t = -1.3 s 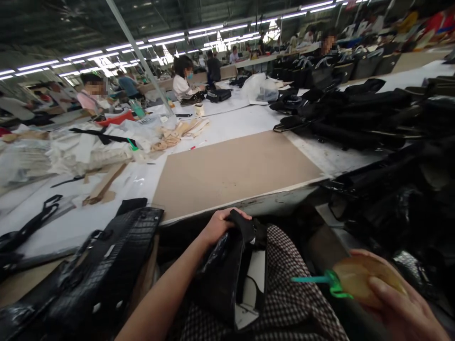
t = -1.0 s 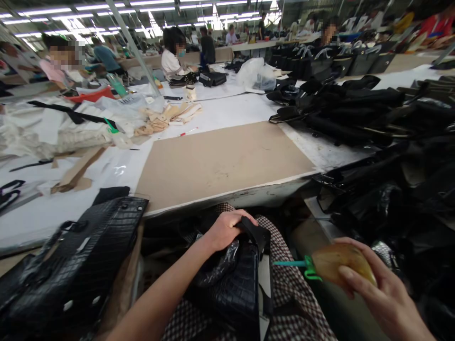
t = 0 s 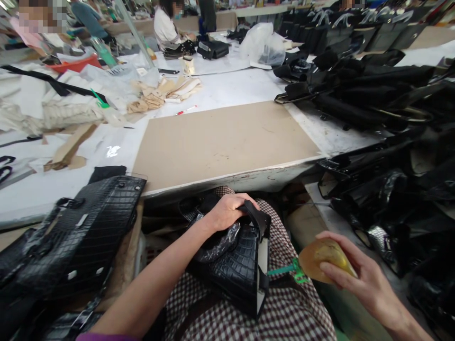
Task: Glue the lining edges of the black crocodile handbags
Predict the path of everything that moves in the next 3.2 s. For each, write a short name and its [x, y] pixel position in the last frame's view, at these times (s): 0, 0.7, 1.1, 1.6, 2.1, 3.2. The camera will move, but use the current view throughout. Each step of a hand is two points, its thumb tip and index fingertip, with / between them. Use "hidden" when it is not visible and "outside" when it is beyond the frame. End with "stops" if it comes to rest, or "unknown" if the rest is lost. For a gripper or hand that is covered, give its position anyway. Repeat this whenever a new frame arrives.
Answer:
black crocodile handbag: [229, 258] [231, 257] [231, 256] [231, 256] [231, 255] [219, 253]
amber glue bottle with green nozzle: [323, 261] [321, 245] [325, 247] [325, 246] [327, 257] [327, 247]
left hand: [253, 210]/[259, 213] [254, 209]/[260, 212] [253, 209]/[258, 211] [253, 208]/[259, 211] [252, 207]/[258, 209] [220, 231]/[223, 233]
right hand: [320, 261]/[318, 240] [319, 247]/[325, 230] [323, 247]/[328, 230] [324, 247]/[327, 229] [325, 259]/[325, 239] [329, 244]/[324, 231]

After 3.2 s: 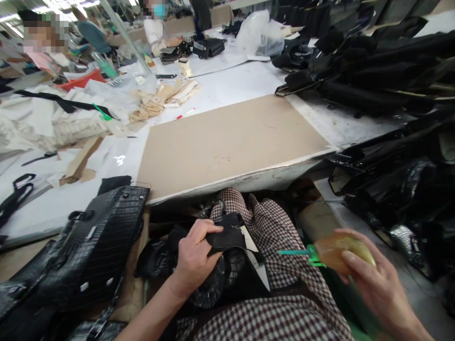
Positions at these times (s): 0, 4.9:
black crocodile handbag: [222, 263] [200, 260]
left hand: [222, 240]/[225, 242] [198, 258]/[206, 256]
right hand: [342, 250]/[337, 234] [343, 253]/[331, 242]

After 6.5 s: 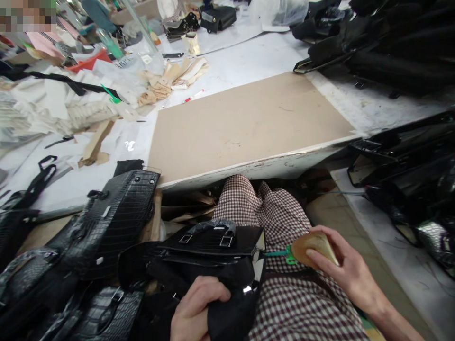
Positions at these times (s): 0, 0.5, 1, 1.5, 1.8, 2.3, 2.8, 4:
black crocodile handbag: [203, 273] [201, 269] [202, 267] [201, 268] [200, 268] [201, 266] [197, 254] [251, 269]
amber glue bottle with green nozzle: [313, 250] [315, 263] [315, 267] [315, 270] [315, 262] [314, 260] [334, 255] [370, 246]
left hand: [226, 311]/[226, 318] [222, 296]/[224, 307] [223, 297]/[225, 311] [222, 295]/[226, 308] [222, 296]/[225, 310] [222, 292]/[226, 305] [219, 273]/[228, 273] unknown
right hand: [311, 250]/[314, 234] [313, 255]/[309, 244] [313, 258]/[308, 247] [312, 263]/[308, 249] [312, 257]/[311, 243] [314, 261]/[318, 243] [343, 245]/[321, 244] [399, 249]/[342, 228]

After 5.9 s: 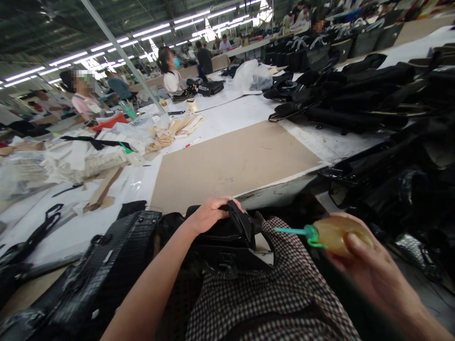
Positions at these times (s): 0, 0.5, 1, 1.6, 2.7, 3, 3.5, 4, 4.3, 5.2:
black crocodile handbag: [224, 244] [229, 257] [233, 271] [237, 256] stops
amber glue bottle with green nozzle: [340, 235] [357, 263] [355, 258] [337, 255] [315, 256] [312, 248] [318, 263] [323, 272] [326, 273] [362, 255]
left hand: [237, 212]/[243, 214] [245, 224]/[249, 226] [243, 232]/[253, 233] [252, 220]/[251, 220] [248, 221]/[248, 221] [249, 221]/[249, 221] [248, 221]/[249, 221] [248, 221]/[249, 221] [247, 221]/[250, 221] [235, 233]/[247, 241]
right hand: [346, 234]/[335, 215] [354, 257]/[345, 234] [359, 256]/[346, 236] [335, 256]/[333, 236] [313, 261]/[308, 239] [311, 254]/[310, 233] [317, 267]/[313, 245] [320, 273]/[316, 251] [322, 272]/[317, 254] [366, 252]/[354, 237]

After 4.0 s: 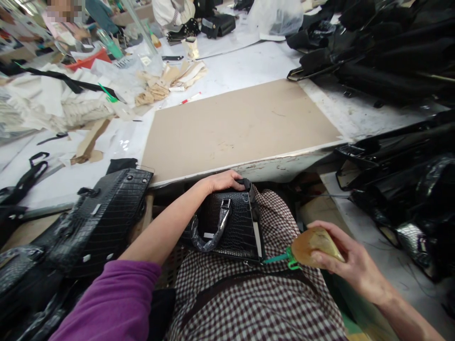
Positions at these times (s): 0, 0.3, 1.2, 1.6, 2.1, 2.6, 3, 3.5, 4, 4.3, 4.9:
black crocodile handbag: [225, 223] [224, 224] [225, 228] [220, 212] [220, 216] [217, 221] [216, 223] [215, 222] [215, 224] [215, 225] [213, 230]
amber glue bottle with green nozzle: [314, 247] [315, 249] [360, 237] [327, 229] [306, 203] [298, 200] [299, 208] [302, 209] [303, 211] [301, 208] [305, 222]
left hand: [243, 191]/[245, 192] [243, 192]/[245, 192] [229, 203]/[242, 212] [226, 195]/[236, 199] [229, 201]/[239, 206] [228, 210]/[236, 216] [228, 211]/[236, 218] [228, 210]/[236, 217] [229, 212]/[237, 219] [228, 213]/[236, 220] [220, 225]/[231, 231]
right hand: [311, 249]/[310, 228] [313, 248]/[310, 230] [366, 236]/[355, 220] [328, 229]/[331, 215] [305, 201]/[309, 194] [295, 199]/[300, 191] [296, 205]/[299, 196] [299, 209]/[304, 198] [300, 210]/[305, 200] [299, 207]/[306, 198] [304, 218]/[306, 209]

